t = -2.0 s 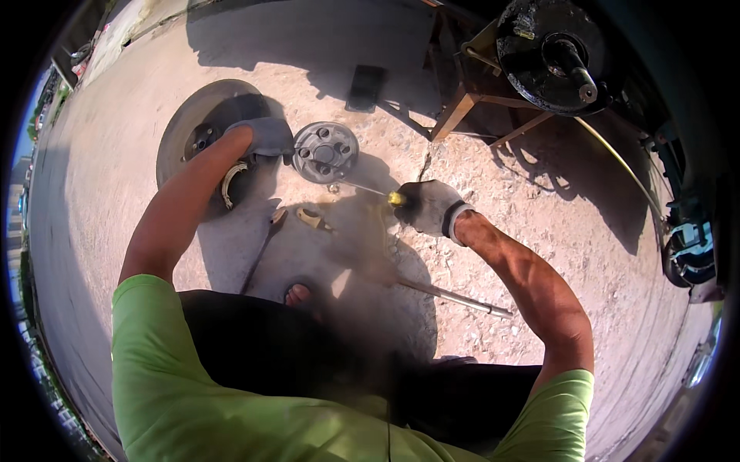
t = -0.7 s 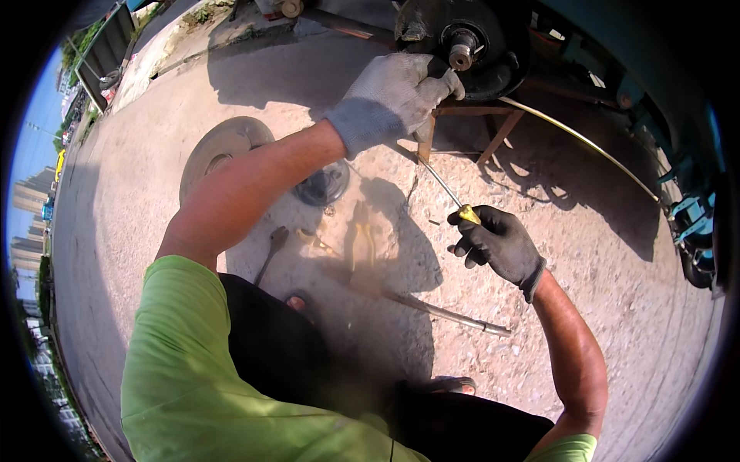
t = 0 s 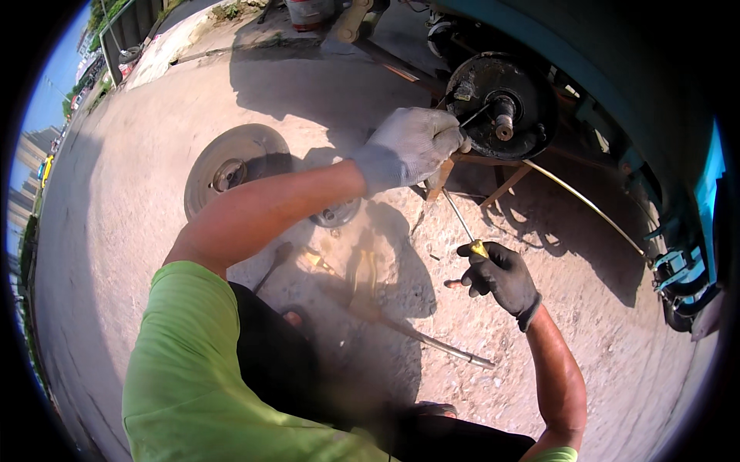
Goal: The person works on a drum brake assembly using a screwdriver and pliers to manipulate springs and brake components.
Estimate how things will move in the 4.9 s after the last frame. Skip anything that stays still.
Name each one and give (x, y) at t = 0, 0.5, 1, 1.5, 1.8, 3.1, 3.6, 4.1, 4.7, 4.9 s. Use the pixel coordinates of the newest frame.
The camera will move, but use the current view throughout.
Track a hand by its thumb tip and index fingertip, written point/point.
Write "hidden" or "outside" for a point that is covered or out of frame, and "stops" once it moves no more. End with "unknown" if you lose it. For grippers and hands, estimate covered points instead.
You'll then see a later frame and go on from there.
yellow-handled flat screwdriver: (473, 240) (464, 243) (464, 245) (472, 241) (468, 240) (468, 242) (467, 243) (508, 223) (509, 193) (512, 199)
thin metal pick: (473, 117) (494, 108) (481, 108) (480, 115) (477, 120) (483, 127) (481, 119) (481, 110) (470, 133) (466, 135)
left hand: (458, 137)/(460, 145) (478, 124)/(473, 140) (468, 129)/(461, 134) (461, 133)/(452, 144) (463, 130)/(452, 141) (464, 144)/(455, 153) (466, 131)/(458, 143) (463, 125)/(460, 133) (453, 148)/(440, 154) (451, 151)/(436, 158)
right hand: (475, 253)/(464, 256) (464, 259)/(453, 256) (465, 263)/(454, 259) (474, 255)/(462, 251) (469, 257)/(459, 252) (470, 261)/(459, 254) (470, 264)/(458, 256) (508, 232)/(486, 239) (511, 207)/(486, 206) (507, 212)/(489, 207)

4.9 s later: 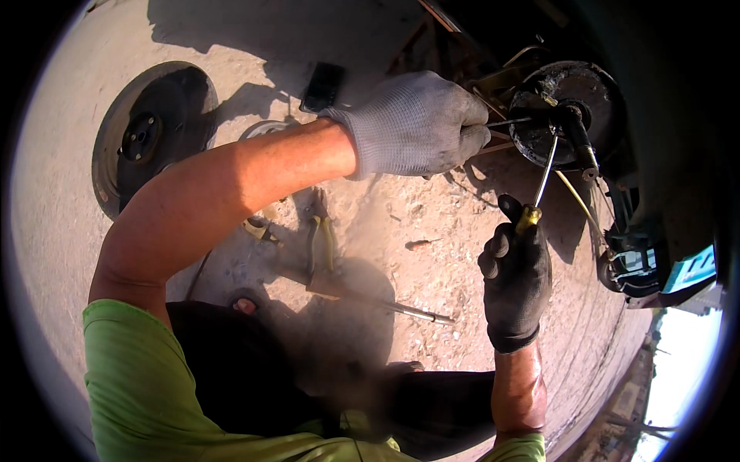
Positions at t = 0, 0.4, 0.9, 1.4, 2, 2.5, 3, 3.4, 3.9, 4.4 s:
yellow-handled flat screwdriver: (535, 207) (530, 194) (530, 179) (518, 201) (518, 220) (530, 222) (547, 231) (536, 256) (534, 266) (540, 256)
thin metal pick: (504, 122) (500, 127) (501, 127) (524, 121) (551, 116) (536, 121) (546, 114) (558, 106) (567, 109) (577, 111)
left hand: (481, 137)/(455, 137) (476, 140)/(453, 140) (479, 139)/(457, 140) (505, 138)/(483, 144) (533, 139)/(520, 147) (517, 147)/(497, 152) (526, 129)/(499, 130) (521, 109)/(502, 103) (604, 148)/(584, 107) (568, 110)/(530, 82)
right hand: (532, 224)/(503, 204) (522, 211)/(505, 192) (513, 191)/(509, 174) (513, 216)/(489, 196) (512, 235)/(490, 218) (523, 234)/(501, 217) (542, 244)/(523, 228) (535, 272)/(517, 257) (535, 284)/(515, 266) (545, 276)/(527, 248)

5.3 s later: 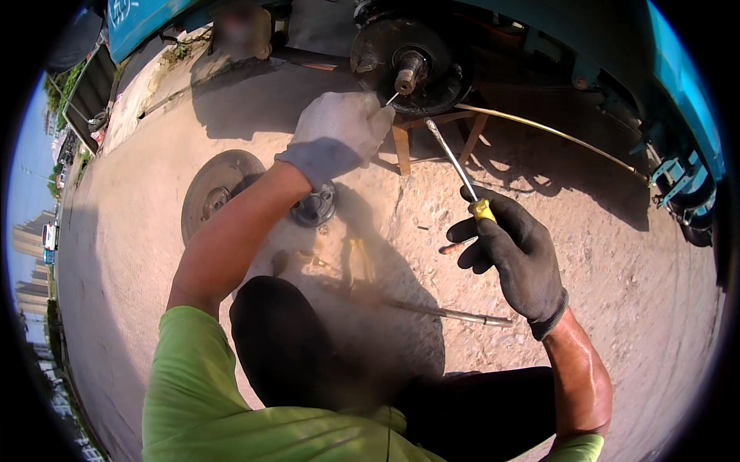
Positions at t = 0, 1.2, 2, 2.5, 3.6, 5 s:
yellow-handled flat screwdriver: (475, 200) (478, 186) (478, 175) (472, 177) (497, 113) (459, 140)
thin metal pick: (391, 100) (398, 99) hidden hidden (399, 123) (371, 149)
left hand: (387, 121)/(376, 116) (399, 107)/(403, 125) (381, 130)/(388, 126) (371, 117)/(387, 124) (379, 152)/(392, 145) (359, 172)/(371, 179)
right hand: (485, 216)/(472, 202) (488, 206)/(474, 191) (490, 196)/(474, 180) (482, 195)/(468, 181) (451, 107)/(427, 114) (455, 154)/(453, 131)

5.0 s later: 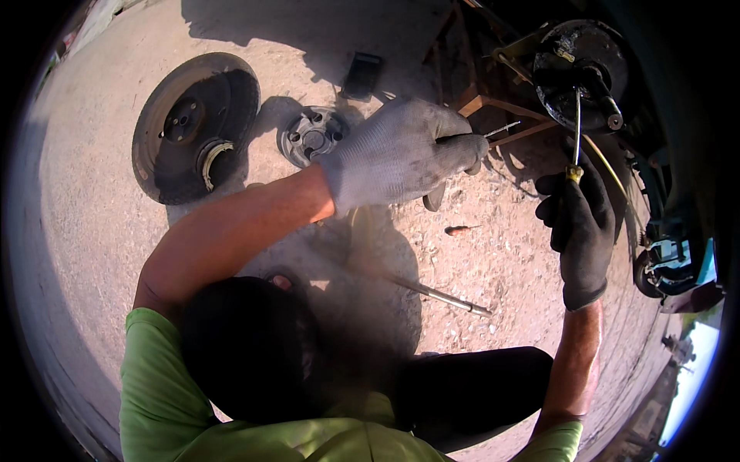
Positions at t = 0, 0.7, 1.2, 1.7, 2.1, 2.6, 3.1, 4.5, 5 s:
yellow-handled flat screwdriver: (576, 165) (576, 165) (577, 165) (578, 162) (575, 169) (572, 155) (567, 152) (582, 174) (586, 177)
thin metal pick: (501, 129) (503, 136) (505, 141) (512, 159) (512, 158) (513, 159) (501, 159) (508, 155) (532, 112)
left hand: (483, 151)/(473, 158) (487, 156)/(466, 167) (485, 159)/(474, 173) (485, 176)/(476, 190) (483, 176)/(475, 190) (484, 180)/(474, 192) (478, 179)/(468, 191) (483, 177)/(475, 182) (505, 135)/(491, 138)
right hand: (573, 179)/(566, 148) (569, 185)/(573, 148) (574, 176)/(566, 147) (586, 174)/(553, 140) (571, 179)/(551, 157) (561, 162)/(557, 143) (555, 158)/(550, 137) (580, 178)/(559, 168) (581, 183)/(572, 167)

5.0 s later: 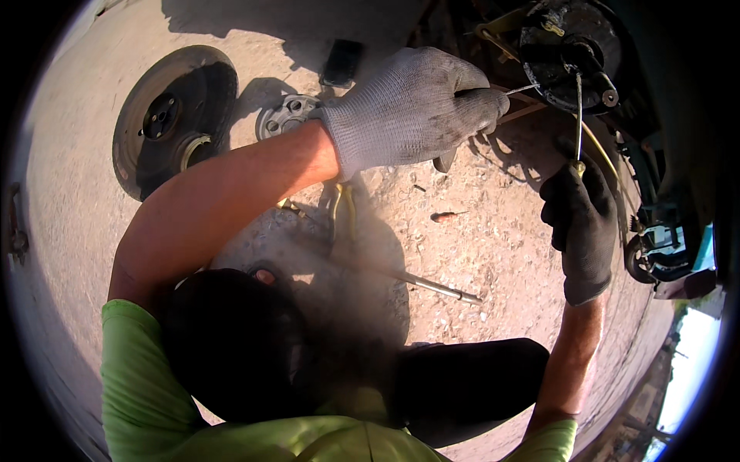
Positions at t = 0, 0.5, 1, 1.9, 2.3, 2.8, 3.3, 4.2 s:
yellow-handled flat screwdriver: (578, 159) (574, 202) (519, 254) (522, 267) (522, 263) stops
thin metal pick: (519, 90) (553, 64) (531, 32) (546, 48) (552, 56) (556, 61) (560, 66) hidden
left hand: (490, 114)/(476, 118) (544, 77)/(531, 84) (496, 56)/(500, 37) (529, 80)/(518, 76) (540, 72)/(530, 87) (535, 79)/(532, 96) (555, 75)/(541, 109) (571, 83)/(540, 74)
right hand: (573, 165)/(562, 148) (570, 210)/(555, 191) (517, 267)/(503, 247) (521, 288)/(506, 261) (521, 284)/(505, 256) stops

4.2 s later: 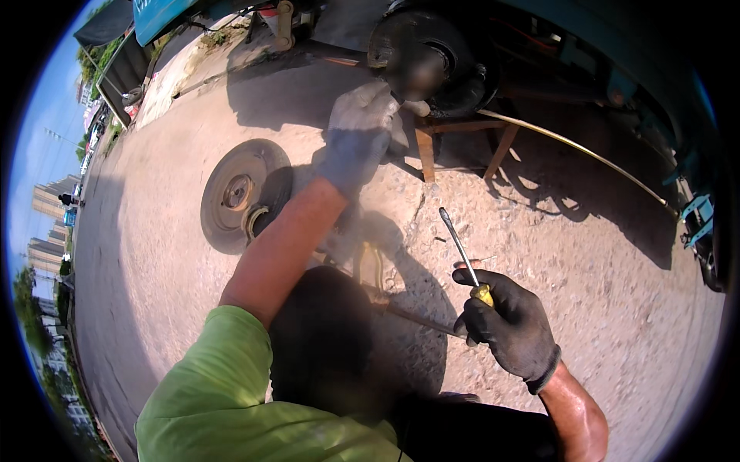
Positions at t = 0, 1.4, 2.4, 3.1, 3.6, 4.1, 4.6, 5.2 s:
yellow-handled flat screwdriver: (478, 285) (459, 306) (468, 300) hidden hidden hidden hidden hidden
thin metal pick: hidden (451, 88) (393, 171) hidden hidden hidden hidden hidden
small red-handled screwdriver: (461, 264) (461, 264) (461, 264) (476, 243) (486, 226) (467, 113) (437, 113) (458, 102)
left hand: (416, 95)/(425, 100) (445, 110)/(454, 132) (384, 187)/(396, 196) (387, 264)/(393, 265) (385, 263)/(392, 258) stops
right hand: (471, 306)/(463, 283) (449, 315)/(447, 303) (470, 317)/(468, 301) (468, 266)/(472, 284) (482, 229)/(481, 237) (491, 125)/(476, 135) (466, 117)/(438, 122) (483, 102)/(462, 129)

